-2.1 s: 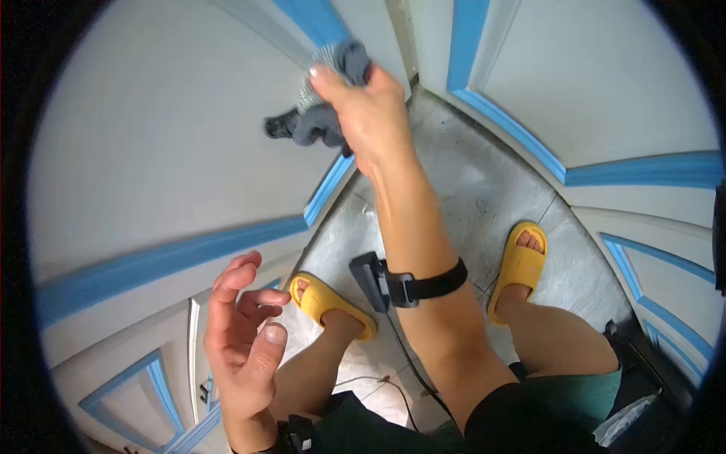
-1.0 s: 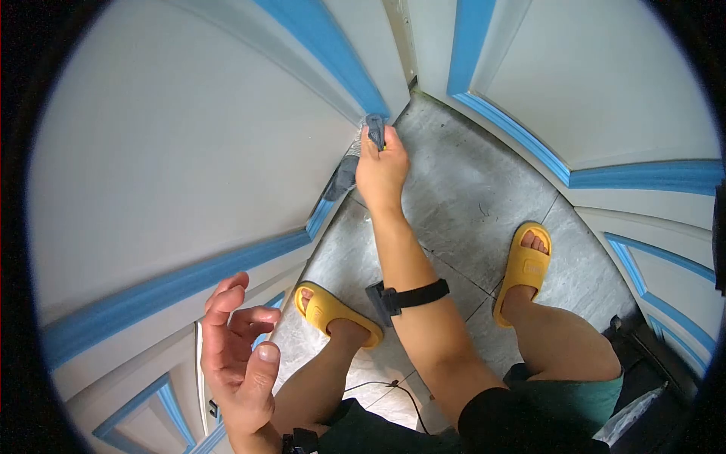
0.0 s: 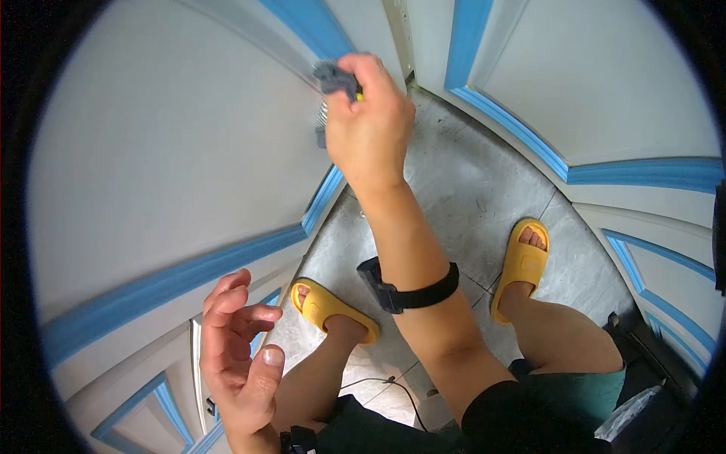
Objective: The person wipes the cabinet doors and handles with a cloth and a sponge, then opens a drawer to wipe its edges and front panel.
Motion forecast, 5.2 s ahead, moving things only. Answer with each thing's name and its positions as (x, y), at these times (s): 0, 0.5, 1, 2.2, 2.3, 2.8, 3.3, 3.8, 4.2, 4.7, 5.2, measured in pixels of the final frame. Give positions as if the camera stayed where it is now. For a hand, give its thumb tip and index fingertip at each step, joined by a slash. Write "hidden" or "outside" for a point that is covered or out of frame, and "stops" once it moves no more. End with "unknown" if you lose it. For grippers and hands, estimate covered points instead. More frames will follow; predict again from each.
gray cloth with yellow sponge: (335, 93) (356, 117) (336, 176) (310, 210) (326, 193) (296, 216) (295, 212) (332, 193) (330, 198) (323, 204) (324, 203)
left hand: (277, 347)/(237, 280) (296, 354)/(256, 288) (299, 374)/(257, 309) (351, 351)/(330, 305) (345, 344)/(322, 299) (353, 350)/(330, 302) (367, 362)/(343, 311) (372, 356)/(348, 307) (369, 361)/(342, 314) (359, 366)/(338, 323) (364, 367)/(340, 324)
right hand: (336, 94)/(342, 71) (353, 111)/(362, 97) (334, 164)/(338, 152) (306, 210)/(309, 194) (322, 182)/(326, 170) (287, 198)/(293, 191) (288, 188)/(290, 189) (333, 164)/(332, 163) (322, 182)/(328, 164) (309, 180)/(324, 174) (316, 181)/(327, 174)

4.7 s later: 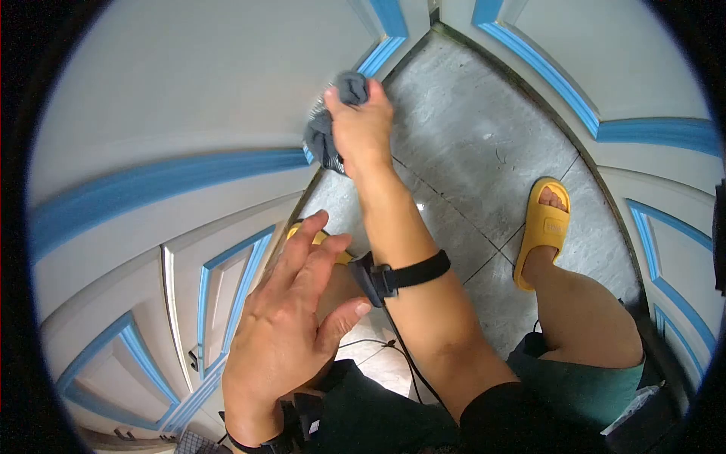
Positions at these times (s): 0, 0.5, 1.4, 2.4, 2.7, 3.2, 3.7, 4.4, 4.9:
gray cloth with yellow sponge: (335, 118) (336, 119) (296, 139) (272, 158) (244, 159) (55, 250) (234, 223) (142, 254) (73, 288)
left hand: (364, 307)/(341, 245) (370, 308)/(344, 246) (364, 307)/(340, 248) (334, 305)/(313, 252) (301, 349)/(280, 313) outside outside (121, 275)/(193, 263) (74, 341)/(140, 287)
right hand: (321, 88)/(338, 86) (329, 93)/(341, 89) (281, 124)/(300, 121) (256, 177)/(261, 159) (239, 174)/(233, 151) (62, 259)/(42, 235) (225, 215)/(235, 207) (134, 248)/(154, 245) (70, 296)/(87, 296)

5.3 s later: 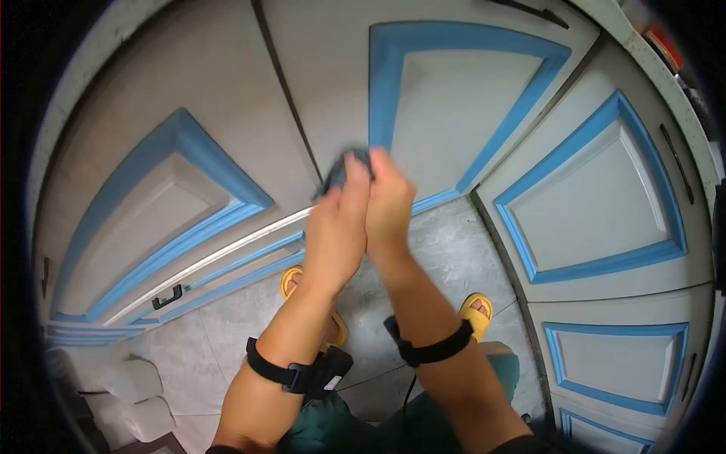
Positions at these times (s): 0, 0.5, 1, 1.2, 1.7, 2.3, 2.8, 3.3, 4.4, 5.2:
gray cloth with yellow sponge: (347, 169) (351, 212) (341, 150) (351, 188) (322, 165) (287, 201) (298, 227) (350, 244) (348, 224) (292, 261)
left hand: (353, 171)/(368, 214) (362, 204)/(367, 232) (341, 155)/(354, 191) (356, 181)/(371, 211) (383, 270)/(381, 249) (368, 316)/(365, 294) (369, 343)/(363, 320) (354, 319)/(348, 302) outside (222, 442)/(231, 442)
right hand: (354, 160)/(362, 175) (350, 206)/(363, 219) (345, 138)/(361, 159) (356, 184)/(368, 195) (333, 142)/(348, 150) (291, 173)/(301, 158) (303, 202)/(306, 194) (364, 204)/(362, 204) (371, 178)/(361, 178) (310, 227)/(310, 221)

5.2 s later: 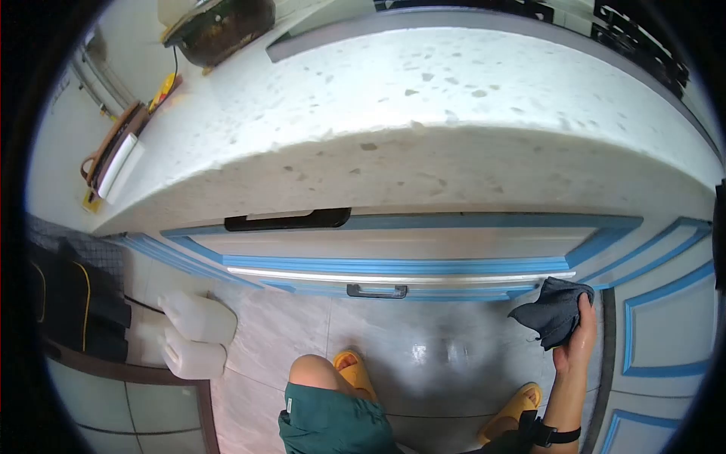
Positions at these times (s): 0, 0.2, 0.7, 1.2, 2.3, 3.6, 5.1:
gray cloth with yellow sponge: (554, 311) (548, 330) (565, 424) hidden (190, 425) outside outside
wide white dish drawer with blue trim: (391, 243) (391, 243) (391, 243) (362, 227) (341, 340) (360, 356) (373, 366)
left hand: (295, 426)/(303, 429) (278, 424)/(286, 428) (183, 340)/(206, 309) (252, 211)/(285, 202) (229, 424)/(280, 424) (228, 430)/(279, 424) (170, 382)/(182, 380)
right hand: (585, 295)/(577, 288) (582, 313)/(575, 302) (633, 411)/(622, 399) unknown

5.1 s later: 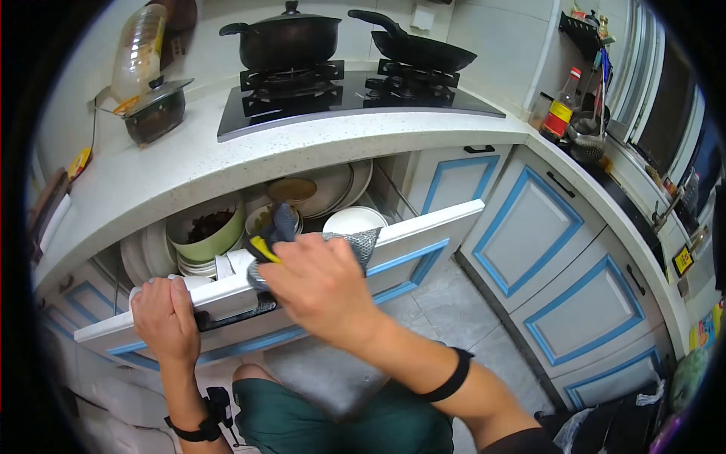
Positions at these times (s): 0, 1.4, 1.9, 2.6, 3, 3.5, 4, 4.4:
gray cloth with yellow sponge: (301, 252) (480, 214) (417, 230) (385, 239) (324, 260) (287, 273) (241, 292) (231, 295)
wide white dish drawer with blue trim: (281, 306) (280, 295) (280, 300) (276, 302) (263, 306) (249, 305) (213, 310) (195, 318)
right hand: (289, 283)/(278, 271) (491, 205)/(481, 190) (406, 223)/(399, 213) (379, 236)/(373, 221) (311, 257)/(306, 241) (271, 265)/(272, 252) (219, 286)/(225, 266) (206, 288)/(215, 268)

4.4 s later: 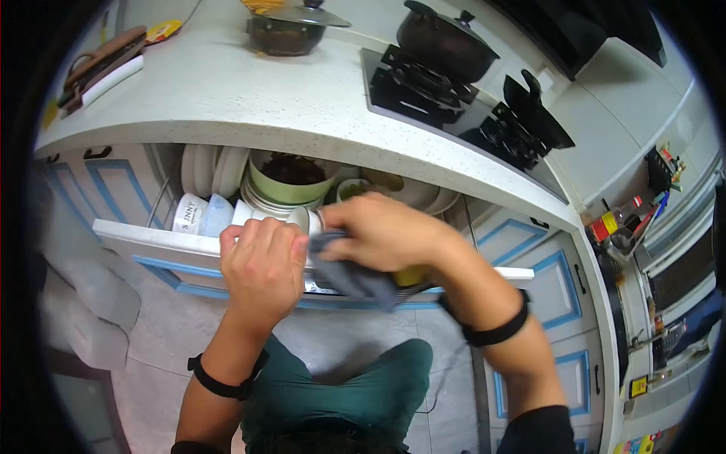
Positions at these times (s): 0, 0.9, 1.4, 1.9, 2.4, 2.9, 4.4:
gray cloth with yellow sponge: (357, 272) (354, 280) (241, 270) (145, 247) (133, 243) (169, 257) (122, 252)
wide white dish drawer with blue trim: (301, 277) (233, 284) (206, 297) (227, 311) (216, 311) stops
left hand: (298, 237)/(291, 238) (212, 291)/(162, 263) (211, 298)/(165, 267) (213, 302)/(193, 273) (215, 301)/(191, 267) (216, 300)/(200, 279) (209, 301)/(187, 266)
right hand: (334, 256)/(344, 239) (316, 267)/(329, 251) (207, 257)/(230, 237) (119, 237)/(133, 216) (103, 235)/(116, 213) (138, 245)/(152, 223) (94, 242)/(107, 222)

